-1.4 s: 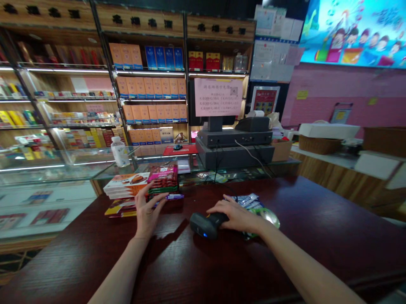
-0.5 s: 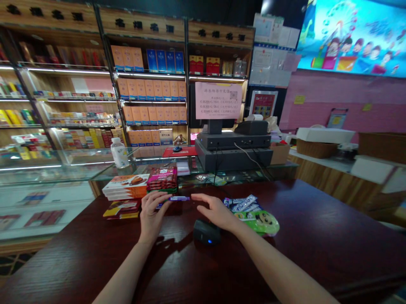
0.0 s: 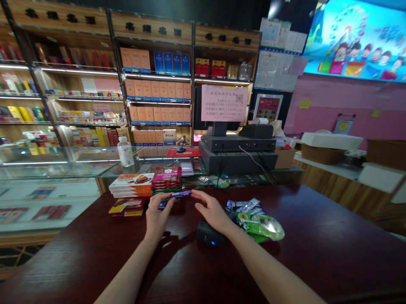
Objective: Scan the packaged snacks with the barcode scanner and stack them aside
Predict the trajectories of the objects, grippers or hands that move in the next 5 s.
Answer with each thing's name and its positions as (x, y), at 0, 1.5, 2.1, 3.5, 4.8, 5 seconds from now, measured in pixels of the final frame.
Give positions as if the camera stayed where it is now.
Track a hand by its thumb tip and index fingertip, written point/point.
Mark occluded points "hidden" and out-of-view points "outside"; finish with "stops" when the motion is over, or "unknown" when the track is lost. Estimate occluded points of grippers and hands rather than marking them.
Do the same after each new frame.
purple candy stick pack: (181, 194) (172, 204) stops
left hand: (173, 199)/(171, 196) (160, 210)/(166, 203) (161, 208)/(165, 202) (173, 210)/(179, 208) (223, 201)/(227, 204) (224, 203)/(227, 206)
right hand: (197, 206)/(190, 191) (178, 206)/(176, 203) (177, 205)/(175, 202) (197, 202)/(191, 198) (235, 202)/(229, 200) (235, 203)/(229, 202)

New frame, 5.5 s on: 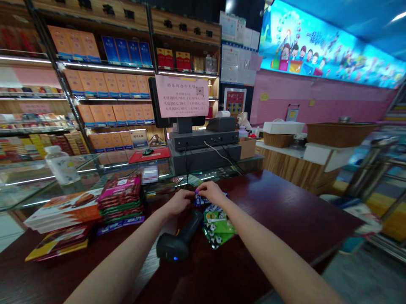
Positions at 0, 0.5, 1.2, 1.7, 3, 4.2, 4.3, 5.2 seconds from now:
black barcode scanner: (178, 241) (178, 241) (178, 241) (178, 241) (178, 241) (151, 229) (148, 228) (148, 228)
purple candy stick pack: (199, 197) (179, 192) (141, 208) (130, 222) (113, 228) (102, 232) stops
left hand: (191, 204)/(201, 200) (178, 202)/(182, 182) (148, 213)/(145, 204) (135, 219)/(136, 215) (118, 229)/(118, 224) (107, 231)/(109, 226) stops
right hand: (198, 193)/(195, 192) (188, 185)/(187, 182) (164, 198)/(168, 191) (157, 206)/(160, 201) (161, 215)/(156, 210) (158, 239)/(143, 223) (154, 240)/(140, 220) (153, 242)/(141, 218)

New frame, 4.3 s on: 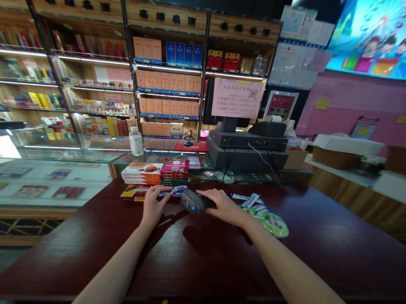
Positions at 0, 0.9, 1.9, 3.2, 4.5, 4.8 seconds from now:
black barcode scanner: (196, 202) (198, 201) (206, 214) (209, 228) stops
right hand: (204, 210)/(196, 192) (205, 210)/(198, 191) (212, 223)/(203, 202) (200, 202)/(188, 187) unknown

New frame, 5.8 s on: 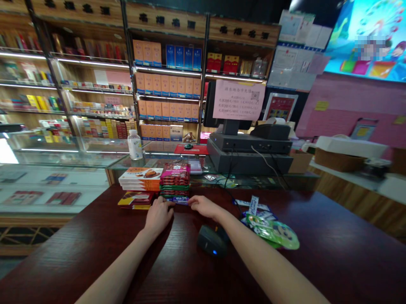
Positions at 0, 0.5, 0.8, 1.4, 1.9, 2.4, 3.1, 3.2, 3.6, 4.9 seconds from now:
purple candy stick pack: (254, 204) (254, 204) (254, 204) (254, 204) (254, 204) (257, 205) (260, 204) (259, 204) (253, 198) (206, 196)
left hand: (171, 209)/(174, 205) (171, 209)/(175, 205) (180, 205)/(183, 203) (213, 197)/(215, 196) (238, 202)/(240, 201) (246, 208)/(246, 208) (248, 210)/(244, 207) (248, 206)/(245, 204) (241, 197)/(240, 195) (195, 199)/(197, 193)
right hand: (192, 208)/(186, 205) (193, 208)/(188, 202) (206, 205)/(199, 199) (242, 201)/(234, 196) (254, 207)/(246, 203) (260, 212)/(251, 212) (261, 211)/(253, 205) (262, 211)/(253, 205) (254, 203)/(248, 197) (214, 198)/(212, 192)

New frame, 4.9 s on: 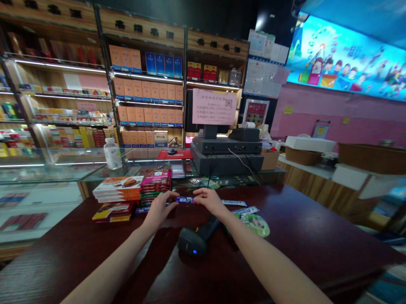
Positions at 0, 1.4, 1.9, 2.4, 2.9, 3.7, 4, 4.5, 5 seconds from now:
black barcode scanner: (197, 239) (197, 239) (197, 239) (191, 240) (175, 219) (174, 219) (180, 236) (186, 243) (183, 244)
purple candy stick pack: (185, 199) (175, 202) (159, 198) (152, 200) stops
left hand: (176, 203)/(178, 197) (167, 206)/(168, 204) (148, 204)/(149, 202) (142, 205)/(143, 203) (141, 205)/(142, 202) (141, 205)/(143, 202) (141, 205)/(142, 202) (140, 205)/(141, 202) (140, 202)/(140, 201)
right hand: (194, 200)/(193, 194) (188, 202)/(183, 202) (217, 225)/(199, 220) (207, 240)/(190, 228) (186, 224)/(177, 208) (184, 225)/(176, 211) (191, 239)/(181, 223) (202, 250)/(185, 229) (175, 214)/(164, 201)

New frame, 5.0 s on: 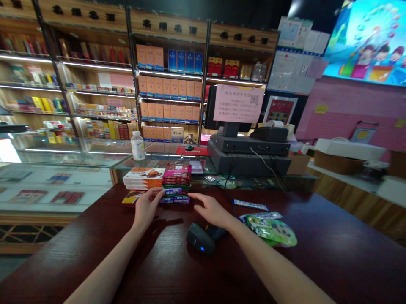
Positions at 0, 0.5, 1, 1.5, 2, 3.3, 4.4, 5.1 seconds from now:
blue and white candy stick pack: (251, 205) (251, 205) (251, 205) (251, 205) (251, 205) (251, 205) (251, 205) (239, 204)
left hand: (164, 192)/(163, 191) (161, 189)/(160, 189) (160, 196)/(160, 193) (157, 197)/(157, 194) (156, 197)/(156, 197) (159, 197)/(160, 195) (211, 198)/(212, 193) (238, 203)/(236, 198)
right hand: (197, 207)/(186, 194) (180, 203)/(175, 189) (175, 201)/(168, 198) (179, 202)/(175, 192) (182, 202)/(178, 193) (189, 207)/(182, 205) (232, 202)/(223, 201) (257, 204)/(249, 201)

